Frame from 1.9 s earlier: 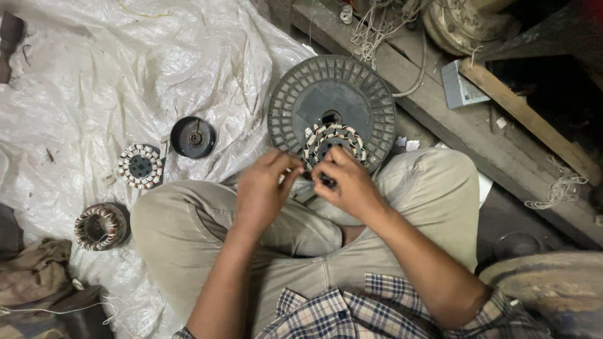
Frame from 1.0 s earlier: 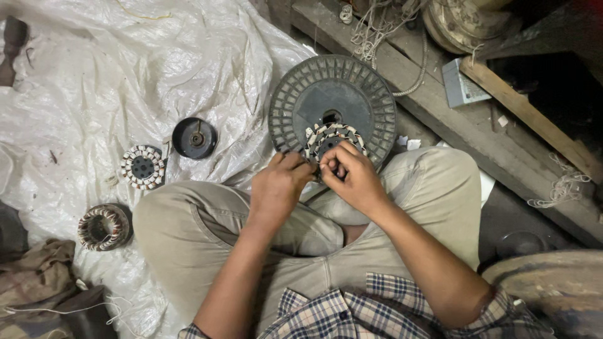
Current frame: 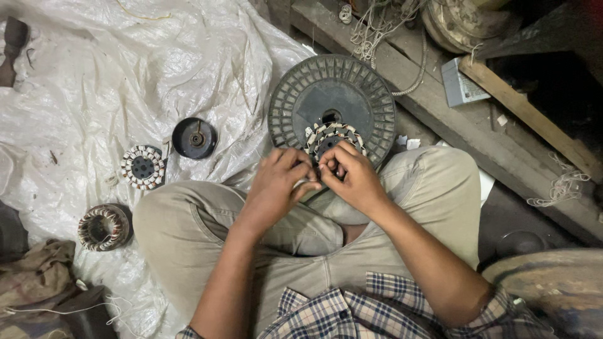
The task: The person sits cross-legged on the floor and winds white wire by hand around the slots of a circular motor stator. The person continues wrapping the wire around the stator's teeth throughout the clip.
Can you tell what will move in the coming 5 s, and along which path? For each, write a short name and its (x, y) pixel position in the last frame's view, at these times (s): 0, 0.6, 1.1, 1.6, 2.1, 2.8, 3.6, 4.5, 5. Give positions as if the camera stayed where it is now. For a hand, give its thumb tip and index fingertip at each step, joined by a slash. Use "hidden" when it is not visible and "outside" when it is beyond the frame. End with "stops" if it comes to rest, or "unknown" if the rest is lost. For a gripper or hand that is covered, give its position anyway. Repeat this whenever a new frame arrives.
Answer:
thin white winding wire: (316, 173) (297, 168) (316, 168) (313, 172) (318, 170) (307, 168) (318, 171) (312, 169) (298, 171)
left hand: (317, 189)/(309, 179) (226, 140)/(220, 136) (308, 175)/(313, 169) (303, 178)/(301, 167) (318, 178)/(309, 177) (300, 166)/(298, 158) (316, 181)/(314, 167) (313, 172)/(305, 180) (224, 142)/(212, 130)
right hand: (321, 169)/(323, 164) (319, 176)/(318, 167) (321, 171)/(324, 165) (322, 171)/(324, 167) (320, 174)/(324, 166) (318, 183)/(318, 173) (322, 172)/(324, 167) (325, 167)/(325, 166) (317, 177)/(316, 170)

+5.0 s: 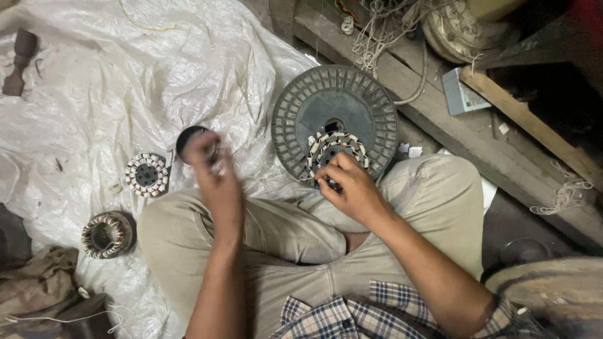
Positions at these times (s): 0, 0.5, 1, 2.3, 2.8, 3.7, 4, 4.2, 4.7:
thin white winding wire: (301, 179) (309, 179) (311, 178) stops
left hand: (228, 150)/(216, 138) (305, 179)/(303, 171) (308, 180)/(306, 175) (308, 176)/(301, 165) (308, 176)/(302, 166) (305, 175)/(302, 170) (305, 179)/(307, 171) (308, 180)/(310, 177) (304, 177)/(303, 169)

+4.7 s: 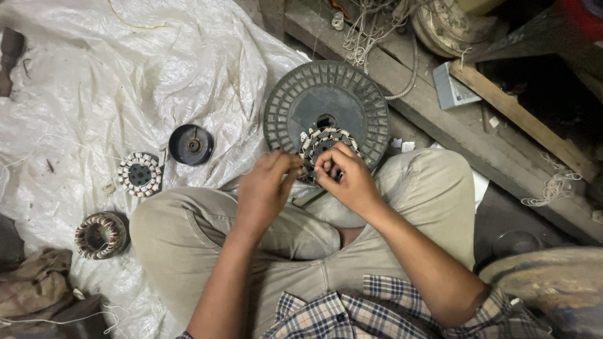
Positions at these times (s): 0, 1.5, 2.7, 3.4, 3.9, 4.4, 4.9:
thin white winding wire: (307, 169) (303, 170) (302, 172) (310, 171) (294, 175) (297, 175) (300, 177)
left hand: (299, 173)/(298, 165) (295, 171)/(292, 167) (299, 177)/(295, 161) (305, 175)/(304, 169) (283, 157)/(282, 152) (290, 162)/(287, 156) (294, 164)/(288, 157)
right hand: (316, 171)/(320, 167) (319, 170)/(317, 160) (318, 171)/(318, 157) (317, 171)/(316, 158) (312, 174)/(311, 162) (314, 174)/(312, 154) (312, 174)/(308, 165)

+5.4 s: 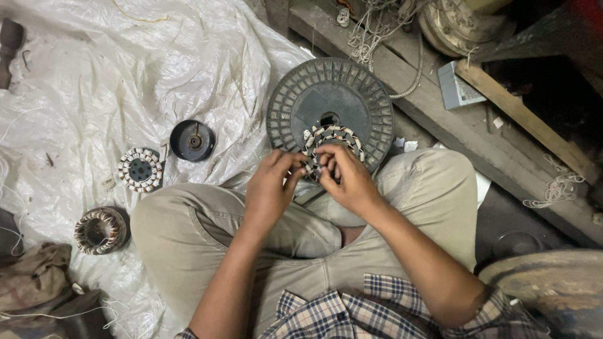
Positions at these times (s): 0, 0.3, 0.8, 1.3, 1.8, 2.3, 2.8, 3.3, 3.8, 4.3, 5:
thin white winding wire: (310, 166) (307, 169) (307, 166) (309, 165) (312, 163) (283, 164) (282, 132) (287, 162) (314, 168) stops
left hand: (304, 173)/(301, 159) (308, 181)/(302, 157) (311, 170)/(302, 167) (307, 164)/(302, 169) (308, 164)/(304, 161) (244, 144)/(247, 141) (254, 151)/(244, 130) (268, 158)/(249, 139) (303, 174)/(310, 172) (310, 177)/(309, 169) (314, 183)/(311, 167)
right hand: (322, 171)/(319, 150) (314, 173)/(313, 162) (317, 178)/(313, 160) (315, 175)/(311, 161) (320, 170)/(319, 158) (314, 175)/(312, 152) (322, 167)/(322, 148) (315, 176)/(308, 154) (320, 178)/(318, 147) stops

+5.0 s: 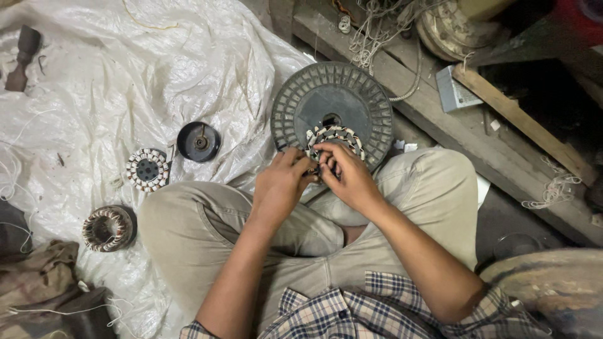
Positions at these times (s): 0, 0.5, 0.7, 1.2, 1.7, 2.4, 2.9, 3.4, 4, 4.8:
thin white winding wire: (317, 167) (314, 165) (313, 162) (288, 173) (316, 166) (318, 170) (299, 172) (302, 173) (313, 170) (313, 168)
left hand: (315, 180)/(312, 165) (310, 171)/(306, 167) (309, 158)/(311, 165) (195, 144)/(171, 138) (311, 173)/(311, 160) (315, 176)/(309, 171) (174, 151)/(196, 150) (290, 159)/(288, 150) (307, 170)/(307, 166) (317, 178)/(301, 163)
right hand: (323, 167)/(317, 147) (324, 170)/(319, 151) (322, 173)/(317, 154) (319, 172)/(320, 167) (325, 167)/(327, 162) (324, 163)/(324, 159) (319, 175)/(319, 168) (321, 181)/(322, 174) (321, 171)/(324, 167) (323, 168)/(324, 163)

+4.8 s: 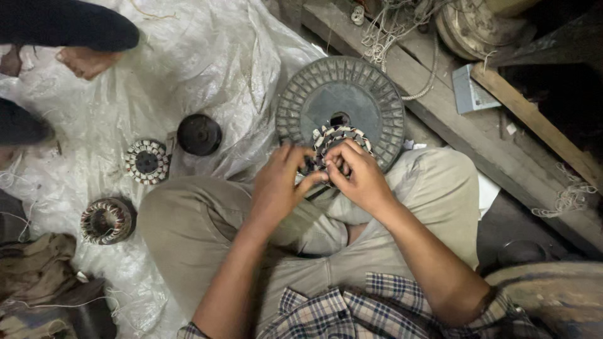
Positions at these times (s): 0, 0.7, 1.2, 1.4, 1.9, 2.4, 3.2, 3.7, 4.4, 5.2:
thin white winding wire: (318, 167) (299, 167) (305, 169) (319, 169) (319, 167) (320, 169) (301, 166) (317, 167) stops
left hand: (323, 177)/(307, 161) (180, 148)/(203, 145) (289, 155)/(282, 137) (313, 171)/(316, 165) (312, 169)/(311, 164) (320, 171)/(314, 167) (234, 138)/(202, 115) (313, 173)/(315, 165) (316, 172)/(315, 158) (323, 177)/(310, 162)
right hand: (329, 166)/(330, 161) (326, 174)/(326, 166) (325, 175)/(327, 168) (326, 179)/(328, 170) (326, 170)/(328, 165) (326, 169)/(328, 164) (325, 174)/(324, 166) (326, 176)/(328, 168) (327, 167)/(329, 162) (328, 165)/(326, 156)

